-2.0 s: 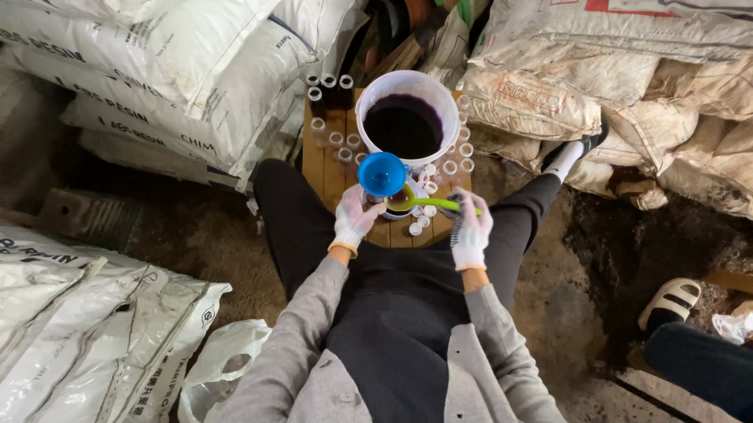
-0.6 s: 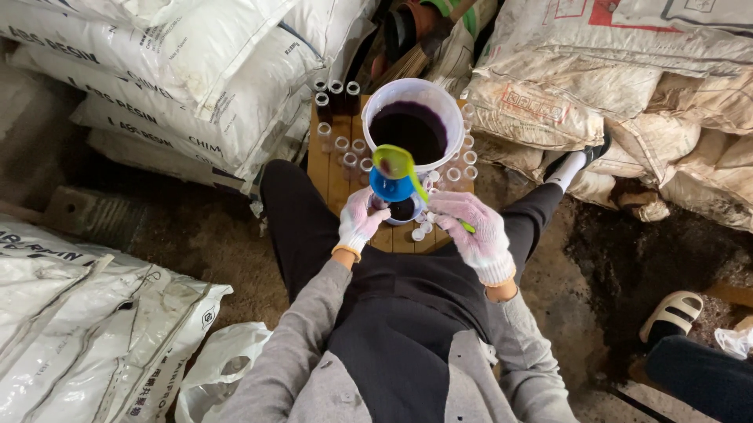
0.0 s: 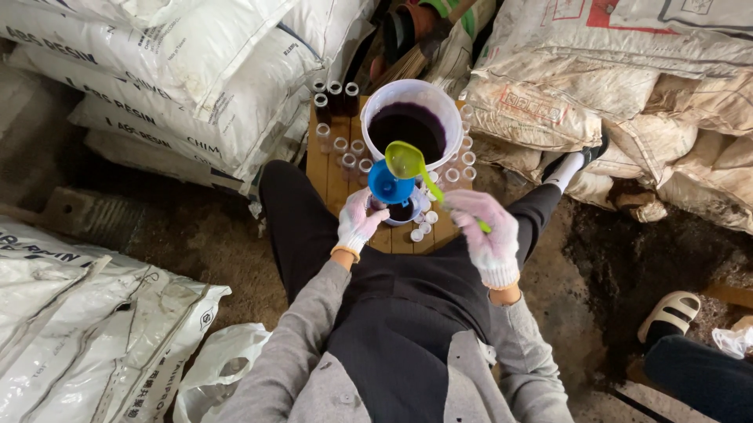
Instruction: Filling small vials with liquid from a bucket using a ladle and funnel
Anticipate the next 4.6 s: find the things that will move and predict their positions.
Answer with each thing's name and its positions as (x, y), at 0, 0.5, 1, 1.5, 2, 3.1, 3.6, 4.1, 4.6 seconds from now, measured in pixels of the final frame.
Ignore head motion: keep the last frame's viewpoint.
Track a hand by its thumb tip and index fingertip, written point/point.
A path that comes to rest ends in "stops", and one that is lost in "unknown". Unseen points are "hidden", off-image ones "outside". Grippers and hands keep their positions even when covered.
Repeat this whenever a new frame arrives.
green plastic ladle: (425, 176) (465, 178) (439, 211) (410, 203) (422, 209) (413, 203) (423, 213) (460, 197) (451, 170)
right hand: (456, 214)/(445, 203) (543, 198)/(526, 197) (465, 211)/(472, 206) (409, 233)/(403, 225) (449, 197)/(444, 195) (422, 238)/(414, 230) (443, 212)/(437, 207) (512, 194)/(508, 196) (500, 171)/(497, 170)

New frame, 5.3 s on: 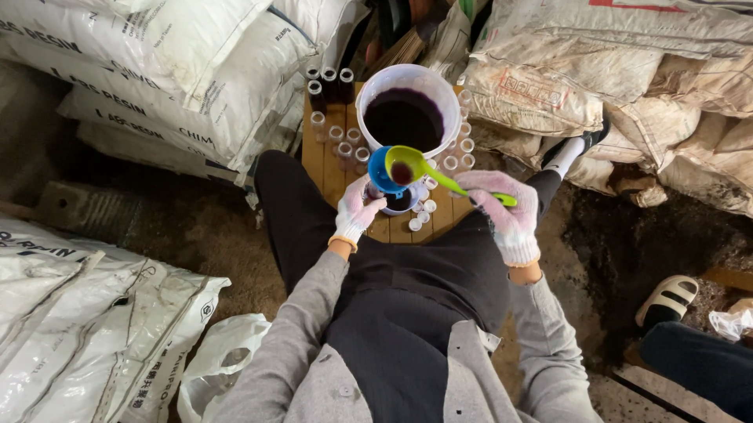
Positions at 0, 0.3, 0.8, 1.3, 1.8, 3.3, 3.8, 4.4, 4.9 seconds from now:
green plastic ladle: (433, 175) (412, 170) (421, 167) (467, 181) (426, 201) (419, 204) (433, 200) (456, 169) (435, 163)
right hand: (472, 190)/(463, 183) (439, 201)/(434, 191) (446, 218)/(440, 208) (512, 194)/(505, 189) (455, 194)/(455, 191) (447, 195)/(445, 196) (482, 190)/(478, 191) (533, 156)/(526, 158) (494, 154)/(489, 162)

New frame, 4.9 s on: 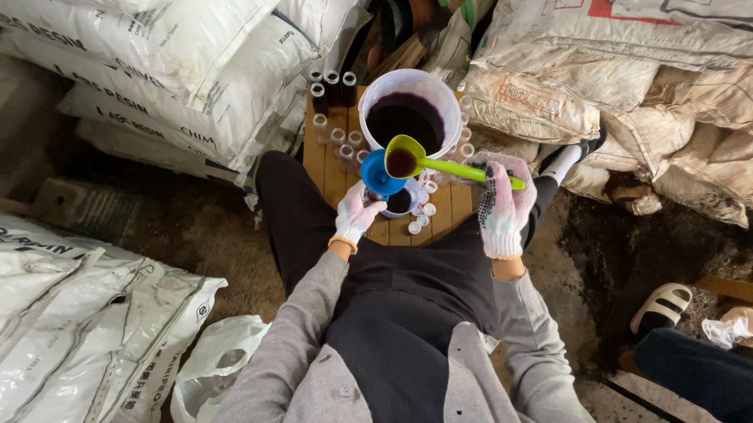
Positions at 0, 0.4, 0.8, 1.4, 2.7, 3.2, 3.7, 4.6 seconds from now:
green plastic ladle: (437, 166) (431, 178) (412, 168) (423, 177) (442, 199) (414, 202) stops
right hand: (495, 157)/(489, 165) (474, 181)/(468, 183) (441, 178)/(434, 171) (449, 209)/(443, 197) (486, 184)/(482, 191) (427, 198)/(436, 193) stops

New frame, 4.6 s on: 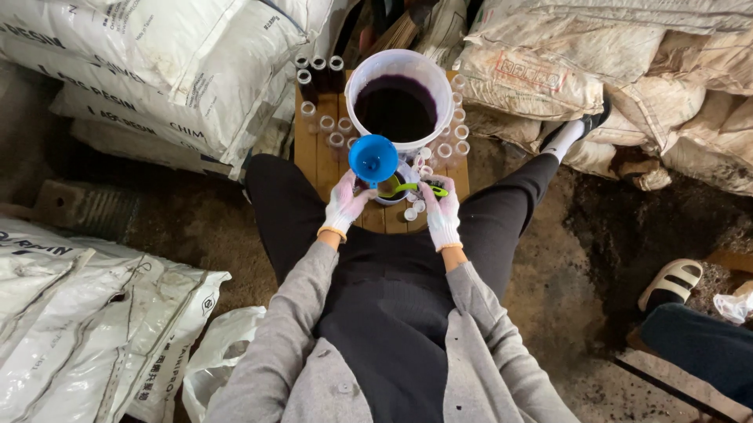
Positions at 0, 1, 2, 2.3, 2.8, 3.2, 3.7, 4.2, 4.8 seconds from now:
green plastic ladle: (406, 187) (453, 165) (397, 146) (405, 162) (412, 149) (453, 169) (416, 183) (409, 189) (407, 186)
right hand: (418, 180)/(426, 177) (515, 161)/(517, 163) (426, 181)/(426, 169) (425, 201)/(418, 193) (437, 183)/(436, 173) (504, 165)/(508, 162) (436, 175)/(443, 170) (428, 177)/(430, 173) (426, 178)/(429, 174)

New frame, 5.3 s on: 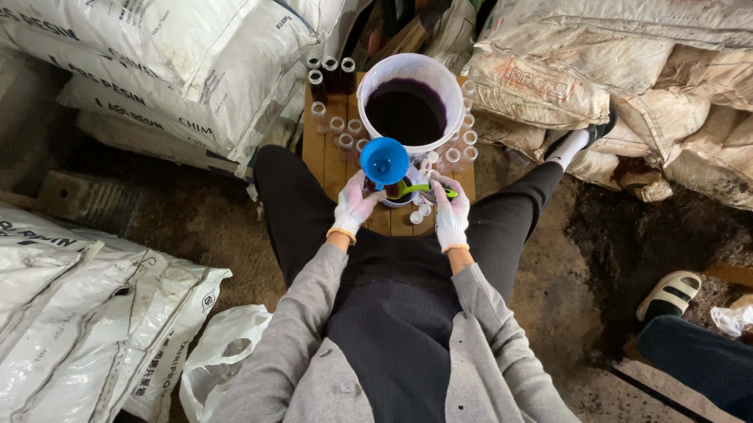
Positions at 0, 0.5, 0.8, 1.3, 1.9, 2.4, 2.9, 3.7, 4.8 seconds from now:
green plastic ladle: (414, 188) (436, 186) (467, 173) (442, 150) (416, 165) (411, 161) (447, 148) (416, 191) (410, 192)
right hand: (435, 180)/(437, 176) (480, 179)/(479, 178) (536, 169)/(534, 164) (498, 157)/(496, 150) (449, 186)/(447, 173) (430, 194)/(427, 184) (508, 158)/(503, 146) (424, 183)/(432, 177) (426, 186)/(432, 182)

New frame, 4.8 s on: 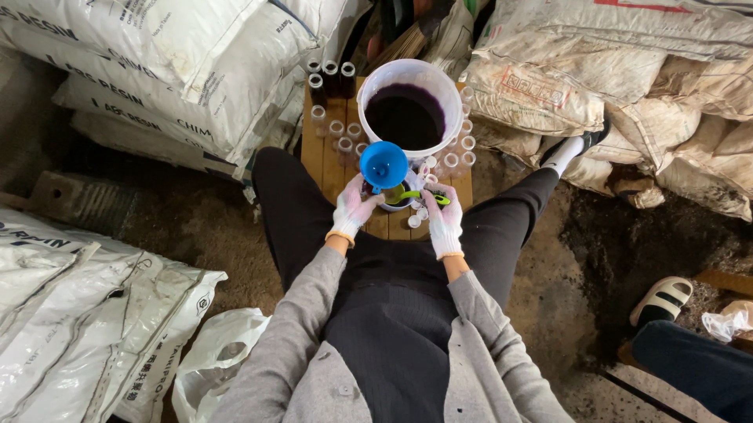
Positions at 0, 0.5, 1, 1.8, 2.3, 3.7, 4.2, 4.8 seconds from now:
green plastic ladle: (409, 195) (410, 194) (425, 192) (446, 157) (439, 163) (425, 163) (464, 173) (416, 196)
right hand: (425, 189)/(432, 185) (427, 189)/(432, 186) (454, 184)/(457, 180) (503, 157)/(510, 153) (475, 179)/(475, 170) (454, 189)/(450, 182) (522, 177)/(525, 176) (431, 191)/(431, 182)

